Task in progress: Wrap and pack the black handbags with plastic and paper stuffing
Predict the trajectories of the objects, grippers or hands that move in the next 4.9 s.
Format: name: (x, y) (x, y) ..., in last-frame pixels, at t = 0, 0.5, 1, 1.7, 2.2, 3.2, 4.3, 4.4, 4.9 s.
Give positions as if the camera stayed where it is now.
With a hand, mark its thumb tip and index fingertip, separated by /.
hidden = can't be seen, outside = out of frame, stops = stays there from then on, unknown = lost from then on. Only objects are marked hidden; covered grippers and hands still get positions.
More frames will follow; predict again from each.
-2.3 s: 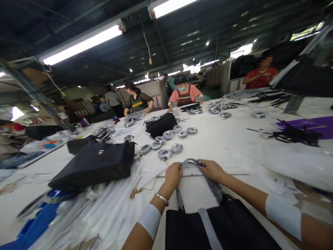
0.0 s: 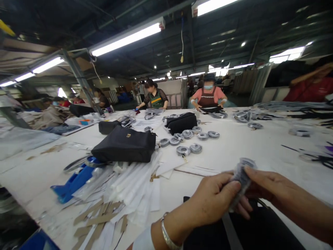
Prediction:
black handbag with plastic-wrapped handles: (245, 229) (242, 219) (240, 211) outside outside outside outside outside outside
coiled plastic-wrapped strap: (196, 148) (195, 148) (221, 144) (231, 216) (227, 216) (232, 223) (227, 215) (224, 213) (224, 210)
white and brown paper strip: hidden hidden hidden hidden hidden hidden outside outside (244, 227)
right hand: (247, 169)/(235, 188) (197, 153)/(194, 147) (230, 151)/(225, 147) (247, 235)/(236, 233) (244, 237)/(233, 234) outside outside outside (255, 239)/(251, 243)

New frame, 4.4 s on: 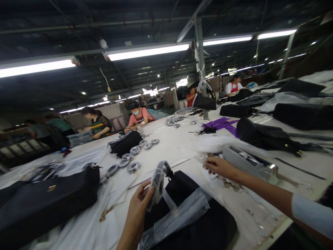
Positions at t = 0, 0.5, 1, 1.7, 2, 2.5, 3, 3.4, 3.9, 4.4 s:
black handbag with plastic-wrapped handles: (188, 217) (188, 226) (183, 225) (180, 226) (181, 223) (181, 224) (186, 229) (183, 230) (182, 232) (184, 233)
white and brown paper strip: (201, 162) (166, 187) (172, 191) (162, 189) (161, 193) (161, 193) (161, 190) (161, 196) (159, 194) (164, 202)
left hand: (155, 185)/(153, 180) (153, 184)/(152, 179) (152, 185)/(151, 180) (152, 187)/(150, 182) (151, 190)/(150, 184) (150, 189)/(149, 184) (155, 191)/(154, 184) (156, 192)/(155, 186) (156, 193)/(152, 187) (156, 196)/(155, 192)
right hand: (205, 165)/(206, 170) (170, 188)/(172, 192) (171, 187)/(168, 191) (164, 191)/(163, 192) (163, 193)/(163, 194) (164, 195)/(162, 196) (158, 193)/(156, 191) (159, 195)/(155, 191) (156, 193)/(152, 191) (162, 199)/(155, 193)

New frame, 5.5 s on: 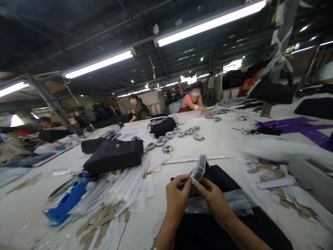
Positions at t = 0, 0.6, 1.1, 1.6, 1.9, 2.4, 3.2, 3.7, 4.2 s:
black handbag with plastic-wrapped handles: (224, 214) (225, 215) (217, 217) (221, 211) (222, 211) (221, 211) (216, 221) (215, 219) (217, 218)
left hand: (190, 180)/(191, 178) (191, 194)/(193, 176) (194, 180)/(192, 174) (196, 180)/(190, 175) (195, 181)/(188, 176) (193, 180)/(187, 175) (192, 184)/(190, 178) (193, 187)/(191, 182) (190, 184)/(187, 178)
right hand: (195, 182)/(192, 179) (194, 181)/(192, 179) (197, 180)/(193, 174) outside outside outside (194, 183)/(197, 191) (193, 183)/(202, 195) (198, 181)/(210, 193)

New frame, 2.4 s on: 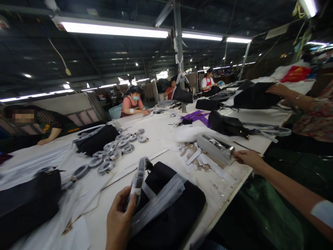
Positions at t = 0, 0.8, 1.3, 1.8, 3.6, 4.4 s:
black handbag with plastic-wrapped handles: (166, 203) (163, 219) (162, 217) (163, 214) (152, 208) (159, 207)
coiled plastic-wrapped strap: (136, 186) (139, 189) (142, 191) (142, 185) (132, 172) (132, 172)
small brown hang tag: (68, 227) (68, 227) (68, 227) (68, 227) (72, 221) (76, 203)
left hand: (135, 193)/(130, 189) (136, 197)/(133, 192) (138, 200)/(135, 194) (132, 199)/(130, 194) (74, 216)/(71, 218) (57, 194)/(55, 194)
right hand: (234, 151)/(234, 155) (134, 197)/(140, 202) (136, 196)/(147, 203) (142, 189)/(155, 194) (138, 191)/(138, 190) (116, 195)/(113, 196)

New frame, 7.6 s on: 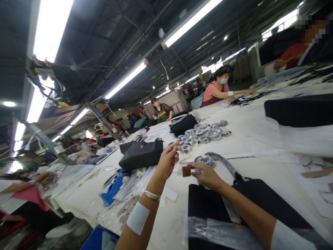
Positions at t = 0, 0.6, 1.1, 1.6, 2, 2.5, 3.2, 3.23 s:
small brown hang tag: (186, 171) hidden hidden hidden (198, 177) (195, 174) hidden hidden
left hand: (180, 148)/(180, 145) (196, 171)/(195, 172) (203, 176)/(205, 174) (193, 174)/(194, 175) (186, 173)/(187, 169) (194, 174)/(191, 165) (187, 183)/(190, 172) (187, 185)/(192, 175)
right hand: (190, 172)/(187, 163) (202, 160)/(206, 167) (203, 178)/(207, 186) (203, 176)/(205, 180) (202, 177)/(195, 179) (196, 175)/(198, 179) (202, 168)/(197, 168) (202, 166)/(198, 167)

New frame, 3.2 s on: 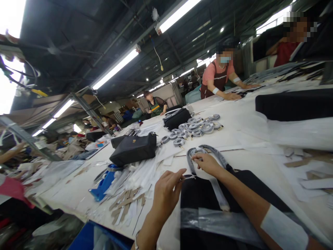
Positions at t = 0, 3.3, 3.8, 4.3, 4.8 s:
black handbag with gold logo: hidden outside outside (290, 76) (230, 202)
right hand: (195, 159)/(191, 160) outside unknown

